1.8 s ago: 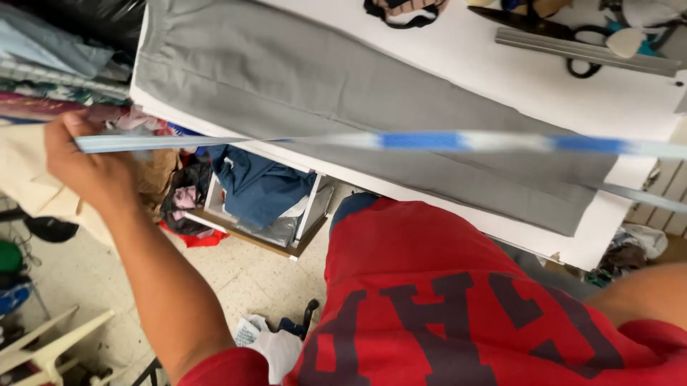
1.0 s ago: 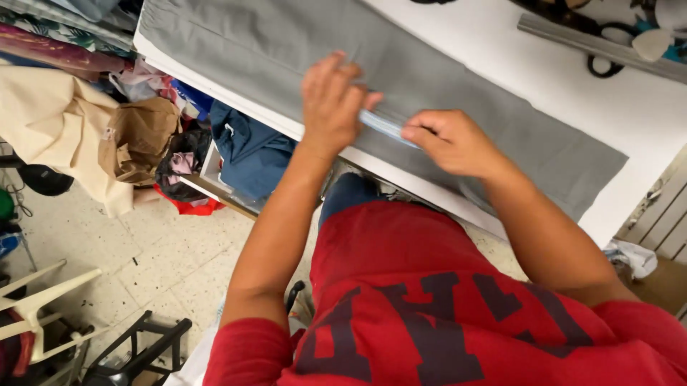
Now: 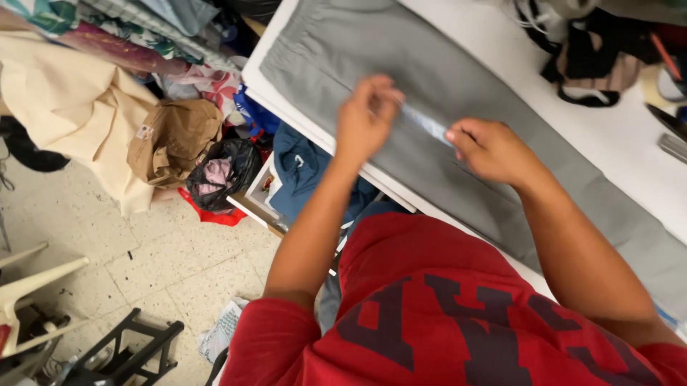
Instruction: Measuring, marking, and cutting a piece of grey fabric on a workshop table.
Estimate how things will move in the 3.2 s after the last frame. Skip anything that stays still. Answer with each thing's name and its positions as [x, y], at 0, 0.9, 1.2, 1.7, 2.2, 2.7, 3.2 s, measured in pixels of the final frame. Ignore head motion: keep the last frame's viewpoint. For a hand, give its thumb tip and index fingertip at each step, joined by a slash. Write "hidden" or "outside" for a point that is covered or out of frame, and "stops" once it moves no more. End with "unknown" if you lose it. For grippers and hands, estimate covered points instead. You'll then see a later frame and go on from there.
light blue measuring tape: [426, 122] [315, 66] [312, 65] [321, 69] [427, 145] [486, 188] [492, 193]
left hand: [389, 96]/[384, 81] [313, 73]/[299, 46] [309, 79]/[296, 46] [312, 79]/[297, 45] [343, 75]/[300, 42] [340, 85]/[290, 45] [309, 61]/[285, 70]
right hand: [450, 134]/[453, 149] [316, 64]/[322, 77] [315, 63]/[322, 76] [329, 79]/[333, 69] [498, 192]/[500, 184] [575, 247]/[575, 243] [654, 298]/[654, 297]

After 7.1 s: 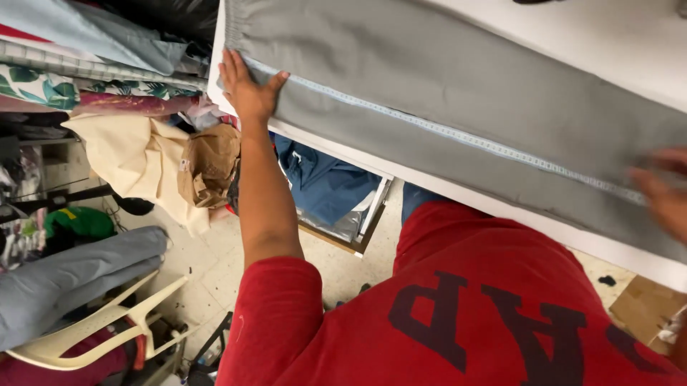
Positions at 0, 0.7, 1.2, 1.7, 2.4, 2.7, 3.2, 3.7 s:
light blue measuring tape: [440, 130] [255, 74] [240, 59] [247, 61] [305, 78] [395, 113] [470, 145] [475, 147]
left hand: [286, 73]/[228, 53] [246, 77]/[231, 57] [239, 70]/[224, 51] [254, 77]/[228, 50] [260, 68]/[231, 50] [281, 68]/[231, 52] [283, 72]/[225, 58] [265, 65]/[244, 70]
right hand: [589, 161]/[603, 146] [270, 90]/[263, 71] [257, 73]/[248, 58] [257, 69]/[252, 58] [343, 96]/[340, 83] [439, 133]/[439, 121] [549, 178]/[551, 169] outside

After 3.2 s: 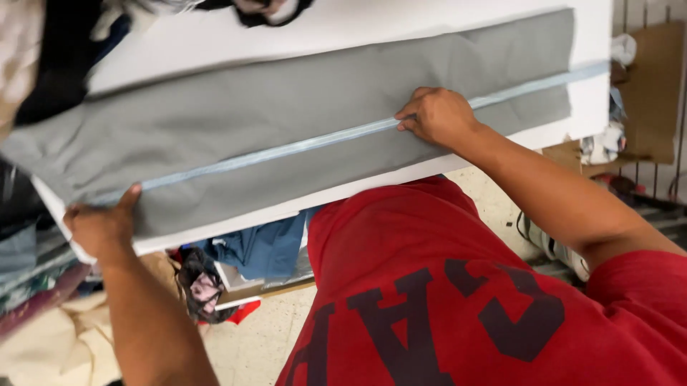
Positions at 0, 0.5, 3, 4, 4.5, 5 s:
light blue measuring tape: [333, 138] [339, 136] [357, 125] [338, 127] [342, 128] [363, 126]
left hand: [138, 186]/[73, 212] [120, 189]/[105, 205] [119, 187]/[70, 203] [512, 136]/[504, 88] [505, 134]/[506, 89] [503, 146]/[503, 96]
right hand: [402, 125]/[399, 117] [527, 89]/[518, 87] [528, 89]/[519, 85] outside unknown

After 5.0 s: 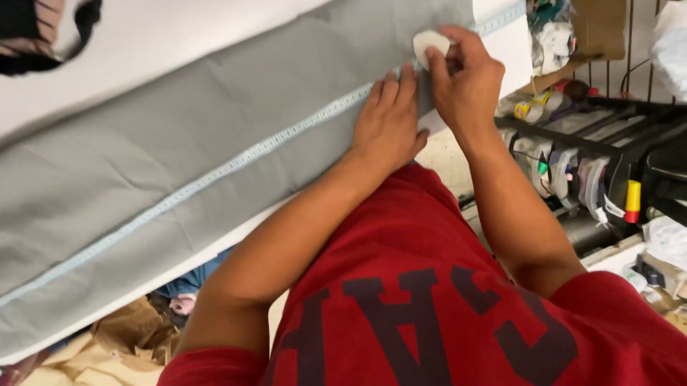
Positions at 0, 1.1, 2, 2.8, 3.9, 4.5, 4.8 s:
white tailor's chalk: [430, 46] [425, 49] [442, 69] [433, 68] [486, 91] hidden hidden
left hand: [428, 132]/[415, 75] [423, 133]/[422, 74] [423, 122]/[418, 73] [414, 106]/[419, 73] stops
right hand: [434, 51]/[442, 37] [428, 54]/[431, 35] [440, 79]/[449, 56] [434, 83]/[436, 64] [485, 72]/[483, 64] [437, 119]/[436, 68] [442, 117]/[441, 66]

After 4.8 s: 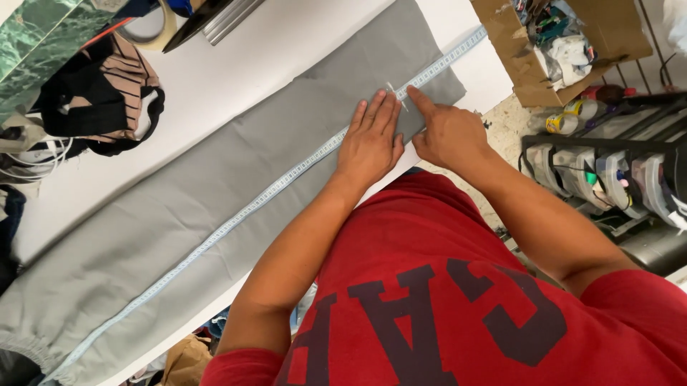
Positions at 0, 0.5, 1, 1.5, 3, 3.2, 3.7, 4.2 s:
right hand: [424, 136]/[415, 95] [429, 136]/[422, 91] [426, 143]/[413, 104] [427, 138]/[415, 97] [434, 130]/[427, 88] [435, 128]/[429, 86] [441, 124]/[435, 79] [442, 118]/[439, 69]

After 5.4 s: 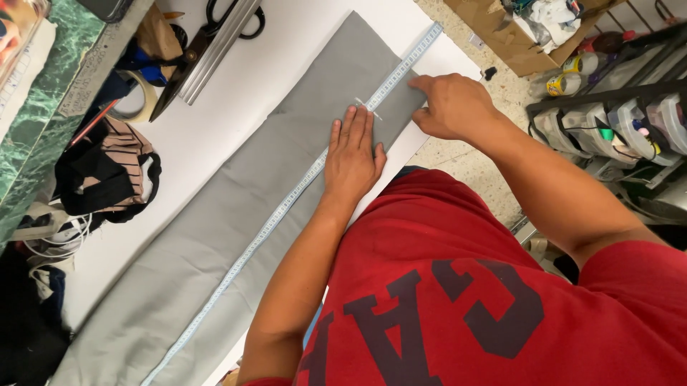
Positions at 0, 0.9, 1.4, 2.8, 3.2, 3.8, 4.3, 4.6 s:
light blue measuring tape: [281, 209] [278, 215] [273, 222] hidden outside [506, 169] [563, 94] [581, 76]
white tailor's chalk: hidden hidden hidden hidden hidden [463, 83] [465, 7] outside
right hand: [425, 111]/[417, 86] [426, 78]/[411, 55] [414, 58]/[408, 56] unknown

